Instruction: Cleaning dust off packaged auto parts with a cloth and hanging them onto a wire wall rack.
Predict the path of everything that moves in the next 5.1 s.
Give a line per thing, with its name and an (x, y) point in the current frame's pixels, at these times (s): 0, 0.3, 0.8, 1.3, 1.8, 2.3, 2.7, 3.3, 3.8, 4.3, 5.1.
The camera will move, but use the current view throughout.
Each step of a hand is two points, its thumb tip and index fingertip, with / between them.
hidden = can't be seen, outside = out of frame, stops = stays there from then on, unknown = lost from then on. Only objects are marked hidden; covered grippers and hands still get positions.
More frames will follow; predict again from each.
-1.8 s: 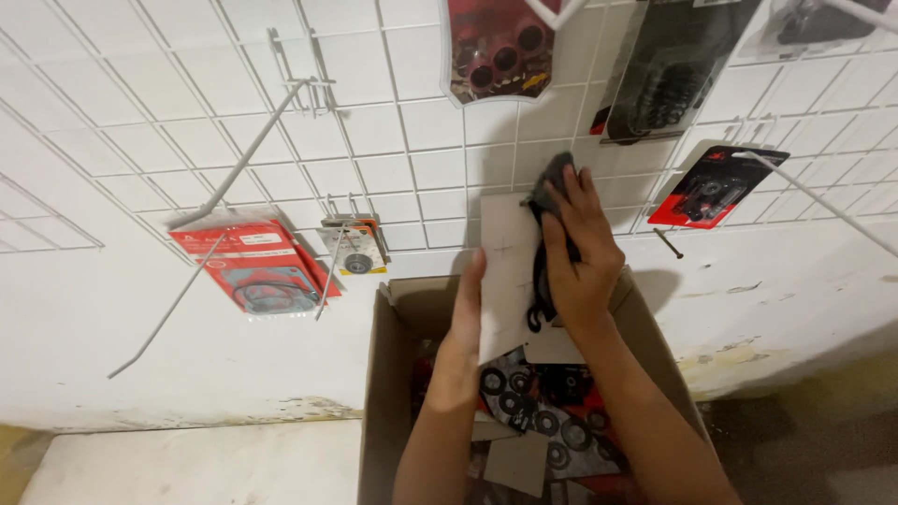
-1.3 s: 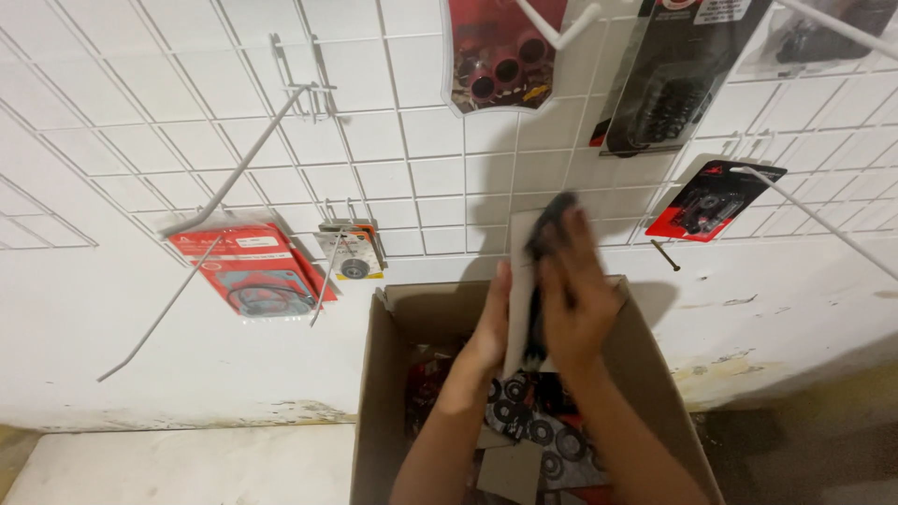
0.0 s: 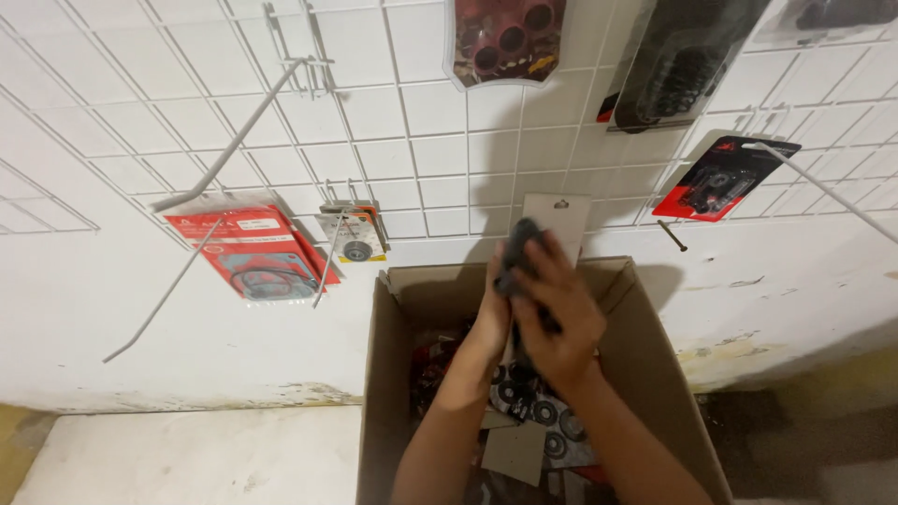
carded pack of black ring seals: (543, 275) (541, 272) (533, 264) (524, 263) (505, 259) (506, 254) (511, 251) (477, 248) (489, 253) (515, 263) (518, 269)
dark grey cloth: (521, 269) (524, 261) (506, 259) (489, 276) (464, 312) (460, 312) (475, 295) (526, 263) (532, 251) (550, 250) (555, 230)
left hand: (494, 252)/(507, 233) (505, 240)/(516, 219) (474, 229)/(508, 232) (490, 233)/(504, 231) (448, 224)/(524, 212) (470, 193)/(543, 199) (453, 228)/(531, 203) (406, 239)/(459, 201) (417, 253)/(465, 218) (436, 253)/(480, 222) (456, 237)/(488, 233)
right hand: (511, 289)/(511, 276) (523, 288)/(528, 290) (511, 282)/(517, 264) (497, 294)/(497, 296) (460, 365)/(450, 346) (452, 352)/(443, 341) (472, 336)/(470, 315) (523, 278)/(525, 266) (531, 264)/(534, 258) (546, 256)/(548, 246) (556, 229)/(552, 215)

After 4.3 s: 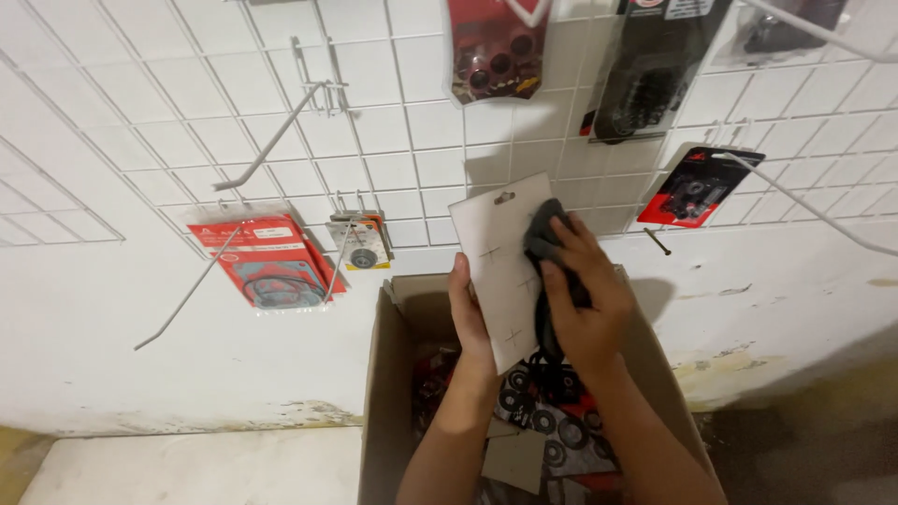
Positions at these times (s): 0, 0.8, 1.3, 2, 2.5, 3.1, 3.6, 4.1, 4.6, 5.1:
carded pack of black ring seals: (516, 272) (519, 278) (535, 282) (535, 281) (526, 277) (530, 283) (522, 283) (525, 281) (494, 263) (511, 272)
dark grey cloth: (547, 255) (552, 239) (541, 237) (570, 227) (504, 253) (483, 253) (511, 234) (507, 253) (474, 310) (501, 274)
left hand: (444, 262)/(484, 235) (462, 248)/(491, 245) (482, 247)/(523, 242) (482, 250)/(515, 246) (463, 248)/(502, 245) (475, 275)/(479, 251) (474, 245)/(507, 229) (471, 248)/(489, 235) (437, 253)/(510, 226) (450, 257)/(494, 246)
right hand: (544, 261)/(545, 252) (552, 238)/(549, 225) (539, 242)/(540, 239) (569, 221)/(569, 216) (504, 279)/(509, 265) (493, 271)/(483, 250) (515, 239)/(507, 210) (511, 268)/(507, 244) (468, 347)/(465, 329) (509, 287)/(507, 295)

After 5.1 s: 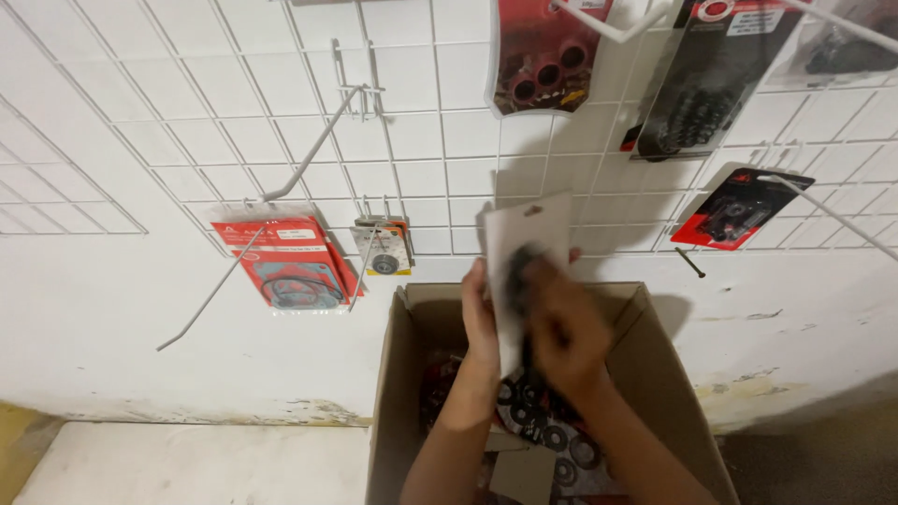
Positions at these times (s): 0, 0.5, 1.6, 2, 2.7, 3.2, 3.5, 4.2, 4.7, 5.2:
carded pack of black ring seals: (530, 285) (569, 286) (572, 299) (564, 308) (566, 312) (554, 311) (550, 302) (524, 279) (485, 271) (490, 275)
dark grey cloth: (522, 288) (594, 283) (594, 270) (621, 263) (599, 268) (572, 283) (561, 289) (508, 348) (524, 352) (595, 309)
left hand: (468, 268)/(513, 257) (565, 274)/(574, 220) (536, 283)/(556, 283) (510, 257)/(553, 272) (522, 262)/(530, 259) (511, 240)/(544, 257) (504, 268)/(535, 258) (470, 253)/(532, 226) (415, 269)/(456, 231) (411, 263)/(459, 230)
right hand: (530, 302)/(527, 310) (545, 297)/(595, 242) (611, 284)/(588, 246) (639, 274)/(617, 246) (623, 294)/(588, 254) (605, 297)/(562, 270) (565, 312)/(548, 289) (535, 374)/(501, 333) (566, 374)/(533, 348) (621, 334)/(583, 297)

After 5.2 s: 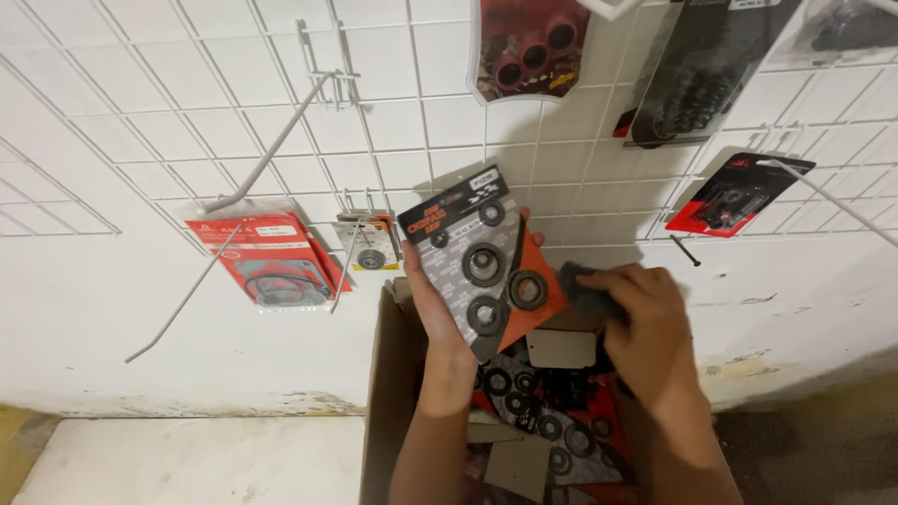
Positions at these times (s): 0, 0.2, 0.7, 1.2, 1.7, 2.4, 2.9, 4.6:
carded pack of black ring seals: (480, 261) (506, 266) (541, 286) (561, 295) (550, 293) (566, 297) (563, 299) (551, 286)
dark grey cloth: (589, 293) (561, 300) (580, 291) (583, 288) (600, 300) (550, 306) (585, 274) (537, 296)
left hand: (397, 252)/(447, 215) (421, 238)/(481, 221) (482, 224)/(537, 223) (519, 219)/(542, 242) (482, 244)/(512, 262) (524, 251)/(558, 270) (513, 254)/(540, 248) (504, 238)/(547, 238)
right hand: (616, 319)/(577, 282) (584, 316)/(543, 279) (597, 299)/(571, 271) (599, 288)/(568, 264) (618, 311)/(584, 283) (574, 329)/(539, 301) (601, 306)/(575, 267) (555, 326)/(529, 290)

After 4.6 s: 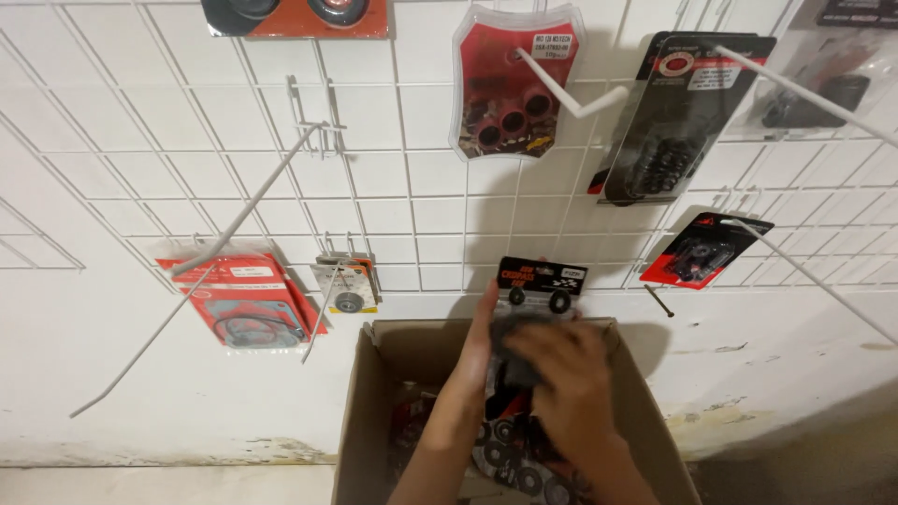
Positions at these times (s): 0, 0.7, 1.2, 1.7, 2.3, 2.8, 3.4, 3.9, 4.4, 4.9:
carded pack of black ring seals: (532, 337) (508, 329) hidden hidden (492, 323) (494, 324) (523, 329) (534, 338) (528, 349) (522, 346)
dark grey cloth: (519, 348) (503, 371) (489, 394) (501, 387) (530, 358) (516, 369) (531, 350) (516, 358) (526, 329) (573, 295)
left hand: (488, 288)/(528, 290) (455, 289)/(498, 274) unknown
right hand: (536, 378)/(511, 342) (535, 401)/(499, 358) (522, 417)/(482, 388) (534, 409)/(491, 382) (549, 367)/(515, 334) (533, 376)/(507, 346) (529, 341)/(532, 315) (524, 371)/(520, 340) (542, 353)/(528, 319) (593, 313)/(554, 294)

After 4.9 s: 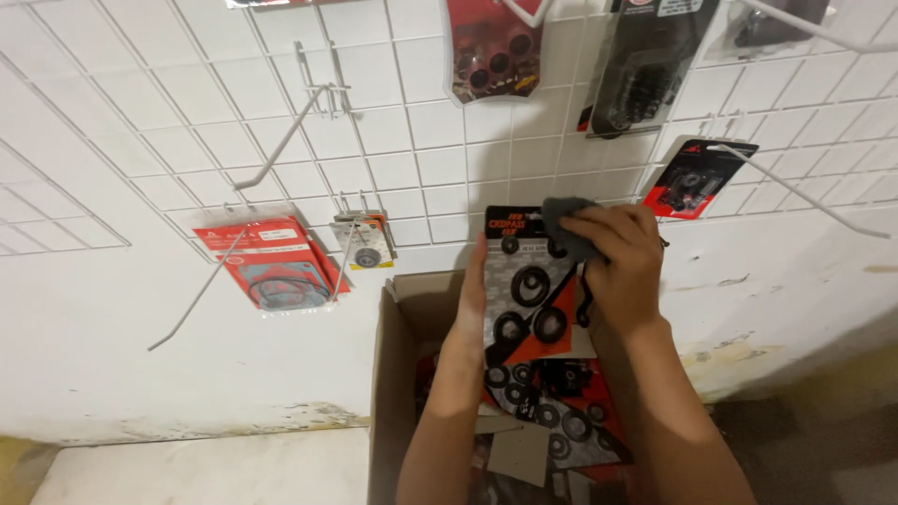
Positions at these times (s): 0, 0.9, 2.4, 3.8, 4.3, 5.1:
carded pack of black ring seals: (530, 286) (554, 295) (526, 275) (534, 262) (540, 283) (564, 294)
dark grey cloth: (572, 229) (569, 264) (532, 283) (545, 259) (571, 252) (610, 245)
left hand: (488, 239)/(511, 223) (503, 239)/(552, 250) (454, 240)/(508, 234) (494, 261)/(524, 266) (492, 272)/(533, 268) (523, 291)/(546, 271)
right hand: (593, 246)/(554, 228) (593, 273)/(557, 253) (561, 303)/(526, 273) (543, 289)/(544, 246) (559, 267)/(562, 234) (598, 246)/(606, 233)

